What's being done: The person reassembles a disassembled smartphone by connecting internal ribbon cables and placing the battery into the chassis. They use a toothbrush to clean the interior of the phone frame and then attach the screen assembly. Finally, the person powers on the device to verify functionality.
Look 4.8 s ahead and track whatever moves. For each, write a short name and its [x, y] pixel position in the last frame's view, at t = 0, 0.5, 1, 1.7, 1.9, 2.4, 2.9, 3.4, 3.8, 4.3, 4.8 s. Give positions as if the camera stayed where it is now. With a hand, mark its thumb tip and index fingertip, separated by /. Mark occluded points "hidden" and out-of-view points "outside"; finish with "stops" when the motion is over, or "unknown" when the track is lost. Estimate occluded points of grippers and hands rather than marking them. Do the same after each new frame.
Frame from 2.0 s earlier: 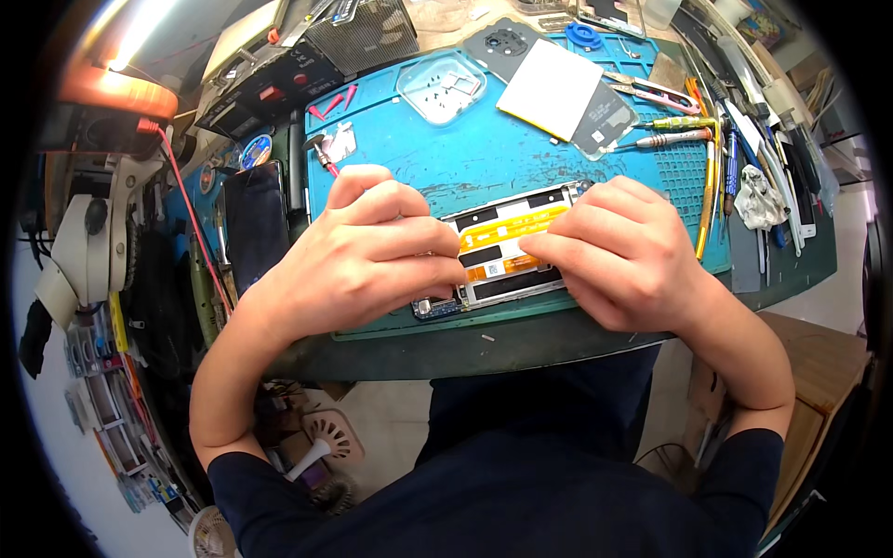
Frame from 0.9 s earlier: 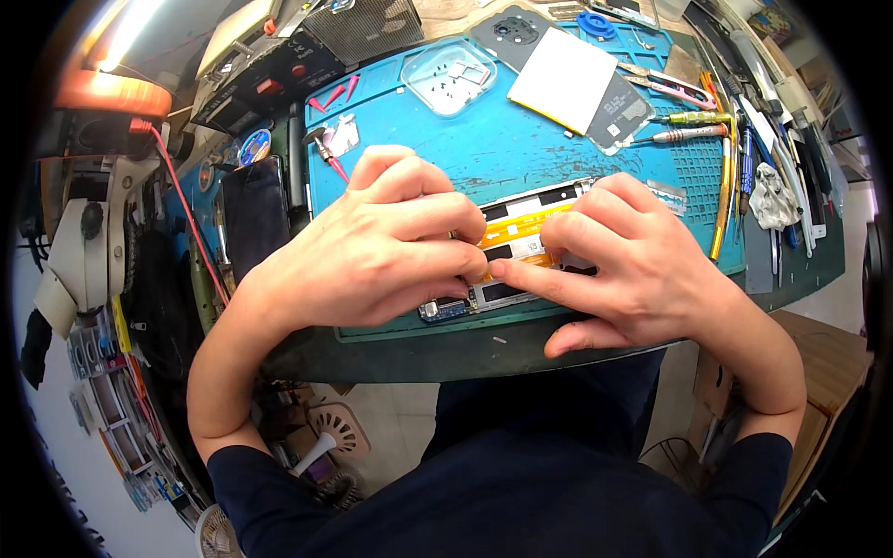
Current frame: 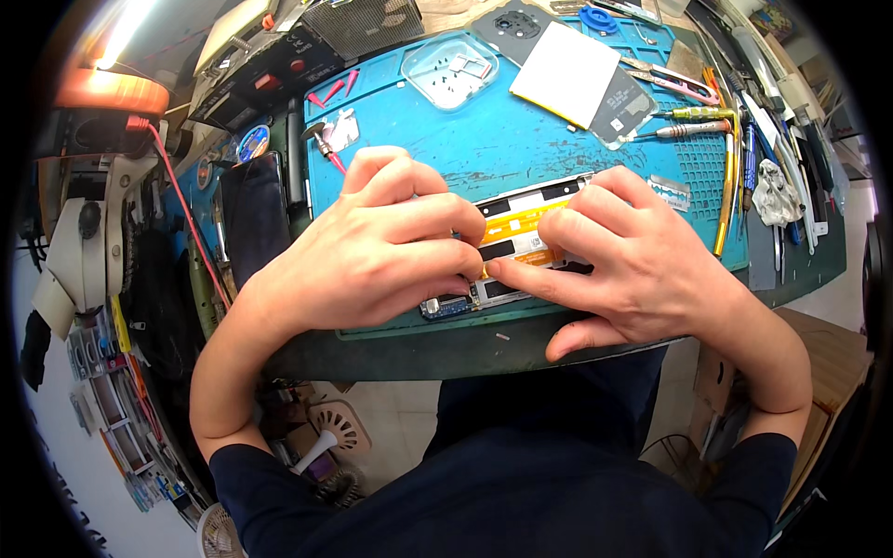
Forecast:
left hand: [456, 291]/[462, 269] [452, 307]/[471, 264] [464, 330]/[476, 266] [449, 281]/[459, 268] [451, 283]/[459, 268] [453, 280]/[461, 265] [450, 302]/[472, 267] [436, 303]/[482, 267] [448, 303]/[480, 272] [465, 298]/[512, 267] [484, 310]/[521, 263]
right hand: [547, 366]/[508, 266] [542, 362]/[511, 267] [546, 360]/[515, 260] [548, 363]/[510, 265] [548, 365]/[510, 262] [548, 365]/[518, 256] [545, 358]/[514, 261] [576, 353]/[548, 241] [567, 342]/[551, 247] [576, 325]/[571, 239] [570, 324]/[567, 245]

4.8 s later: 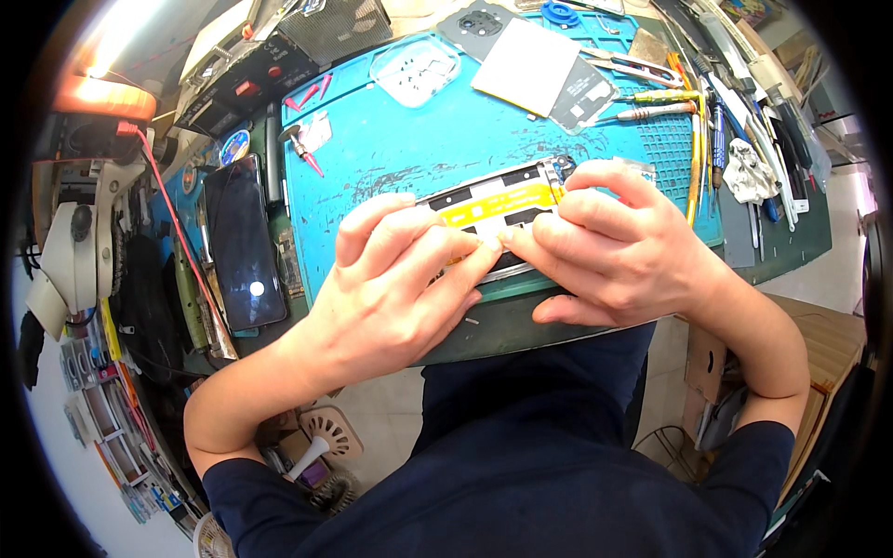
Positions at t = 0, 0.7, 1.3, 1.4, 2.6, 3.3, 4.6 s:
white phone battery with yellow edges: [526, 67] [521, 80] [555, 53] [577, 12] [738, 83] [507, 220] [503, 226]
dark gray phone back cover: [576, 93] [576, 93] [506, 32] [531, 17] [564, 35] stops
left hand: [455, 298]/[488, 249] [497, 296]/[492, 237] [513, 299]/[502, 237] [513, 301]/[501, 239] [511, 296]/[489, 246] [494, 352]/[468, 309] [509, 336]/[473, 265]
right hand: [541, 308]/[531, 229] [566, 73]/[497, 42] [594, 51]/[576, 33] [606, 50]/[594, 31] [772, 70]/[699, 51] [545, 276]/[487, 202] [569, 303]/[559, 220]

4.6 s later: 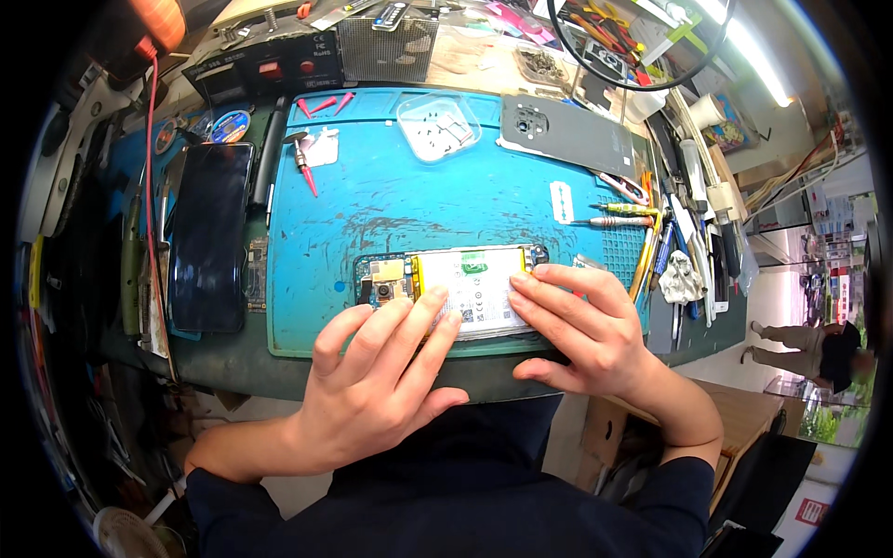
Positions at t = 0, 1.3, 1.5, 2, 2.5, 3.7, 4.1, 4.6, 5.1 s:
left hand: [460, 388]/[439, 319] [400, 367]/[399, 279] [396, 362]/[398, 279] [393, 358]/[398, 279] [384, 371]/[375, 305] [175, 555]/outside [274, 418]/[289, 386] [302, 383]/[313, 344] [322, 356]/[320, 335]
right hand: [516, 366]/[522, 296] [469, 308]/[435, 273] [466, 306]/[436, 272] [467, 304]/[436, 273] [520, 298]/[502, 268] [606, 355]/[615, 340] [743, 285]/[740, 286] [608, 94]/[637, 104] [600, 89]/[620, 93]

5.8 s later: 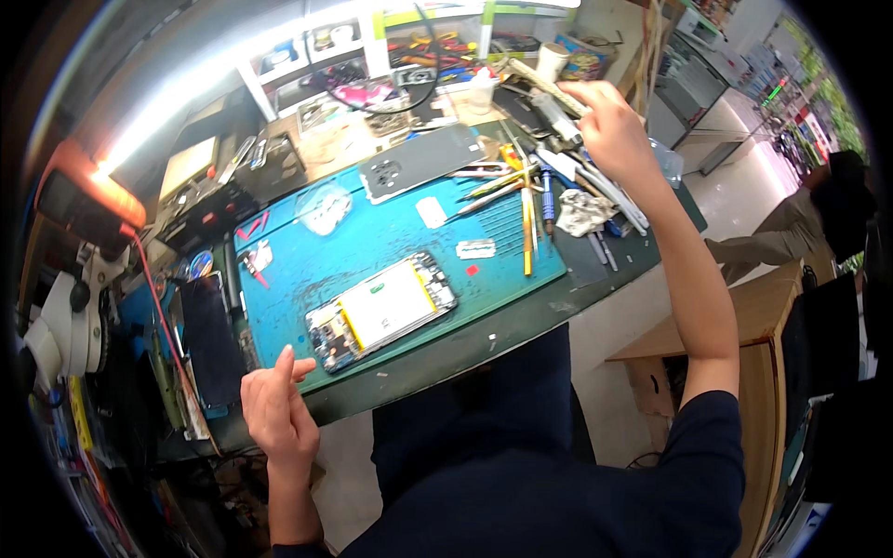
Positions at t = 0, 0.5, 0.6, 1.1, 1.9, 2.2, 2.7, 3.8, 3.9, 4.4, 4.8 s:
blue toothbrush: hidden hidden hidden hidden [655, 82] [632, 128] [617, 139] [604, 379] stops
small translucent squeeze bottle: [479, 93] [479, 93] [479, 93] [479, 93] [479, 93] [479, 93] [479, 93] [578, 317] [582, 321] stops
crumpled white tissue: [583, 212] [583, 212] [583, 212] [608, 122] [619, 175] [623, 198] [629, 251] stops
left hand: [299, 375]/[300, 351] [365, 351]/[373, 322] [334, 361]/[340, 339] [245, 433]/[241, 434] [205, 425]/[196, 407] [176, 422]/[166, 406] [194, 401]/[175, 368] [544, 318]/[585, 295] [547, 320]/[589, 299] stops
right hand: [585, 112]/[567, 90] [599, 191]/[605, 187] [565, 191]/[578, 189] [642, 120]/[631, 112] [646, 99]/[636, 95] [636, 119]/[625, 122] [614, 113]/[595, 121] [624, 390]/[588, 363] stops

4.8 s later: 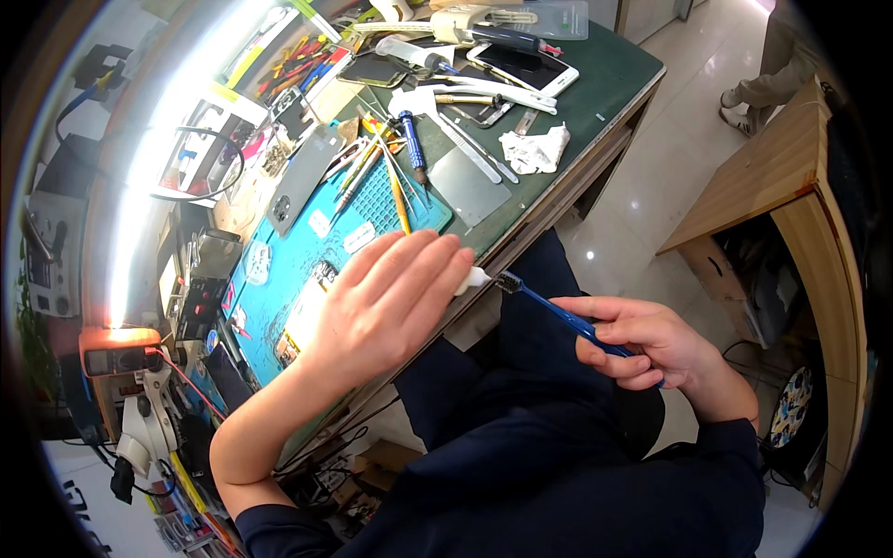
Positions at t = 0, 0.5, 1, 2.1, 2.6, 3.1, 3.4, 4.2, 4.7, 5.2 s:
open smartphone chassis: [304, 315] [304, 315] [304, 315] [293, 334] [279, 395] [289, 407] [286, 413] [281, 389] [303, 427] [313, 410]
white phone battery with yellow edges: [306, 312] [306, 312] [306, 312] [292, 338] hidden hidden hidden hidden [296, 430] [302, 407]
blue toothbrush: [578, 324] [590, 320] hidden [581, 281] [317, 401] [347, 359] [352, 383] [324, 448] [333, 347] [321, 359]
small translucent squeeze bottle: [462, 280] [386, 267] [275, 249] stops
left hand: [435, 289]/[468, 249] [398, 286]/[386, 230] [279, 255]/[256, 231] [290, 342]/[285, 313] [284, 403]/[261, 394] [293, 406]/[272, 403] [287, 412]/[266, 409] [285, 398]/[264, 390] [271, 418]/[276, 382] [269, 387]/[281, 361]
right hand: [603, 332]/[555, 305] [630, 336]/[571, 305] [701, 270]/[688, 255] [613, 314]/[571, 275] [392, 419]/[315, 415] [413, 402]/[347, 387] [416, 399]/[357, 378] [389, 446]/[337, 445] [391, 358]/[313, 351] [402, 367]/[331, 374]

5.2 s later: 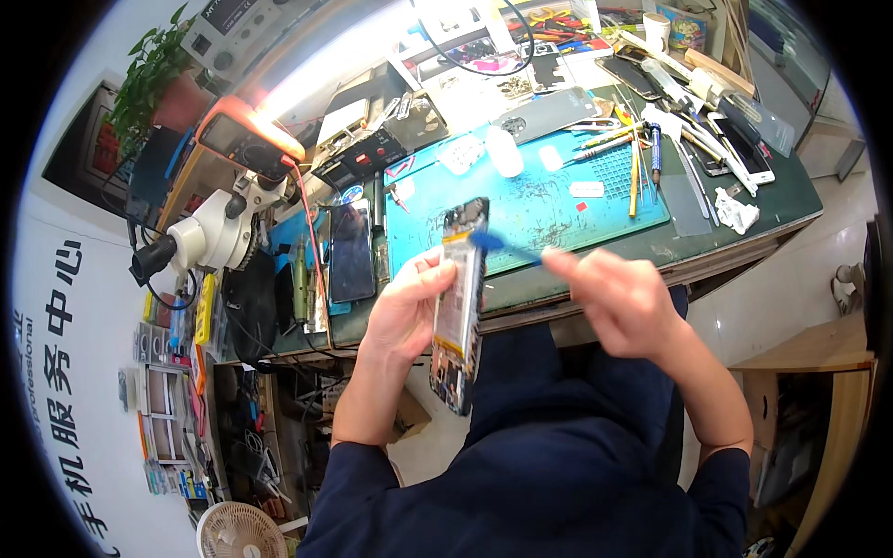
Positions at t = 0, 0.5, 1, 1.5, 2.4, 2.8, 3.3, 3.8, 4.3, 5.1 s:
open smartphone chassis: [459, 304] [450, 278] [458, 258] [445, 241] [456, 239] [453, 260] [453, 249] [438, 250] [489, 314] [468, 306]
white phone battery with yellow edges: [455, 294] [445, 265] [448, 249] [433, 234] [446, 230] [443, 247] [440, 237] [421, 248] [482, 331] [462, 323]
blue toothbrush: [530, 257] [519, 341] [539, 233] [550, 220] [525, 270] [555, 290] [508, 330] [546, 222] [513, 197] [524, 362]
left hand: [433, 256]/[458, 242] [422, 246]/[448, 229] [431, 237]/[434, 216] [424, 244]/[440, 220] [422, 241]/[447, 220] [419, 258]/[446, 236] [424, 252]/[448, 229] [427, 265]/[422, 234] [458, 315]/[487, 275] [456, 291]/[477, 272]
right hand: [587, 307]/[548, 272] [572, 337]/[527, 321] [526, 288]/[528, 256] [562, 261]/[553, 221] [551, 307]/[527, 268] [579, 287]/[565, 238] [551, 337]/[524, 303] [511, 281]/[524, 239] [526, 252]/[519, 238] [570, 347]/[521, 320]

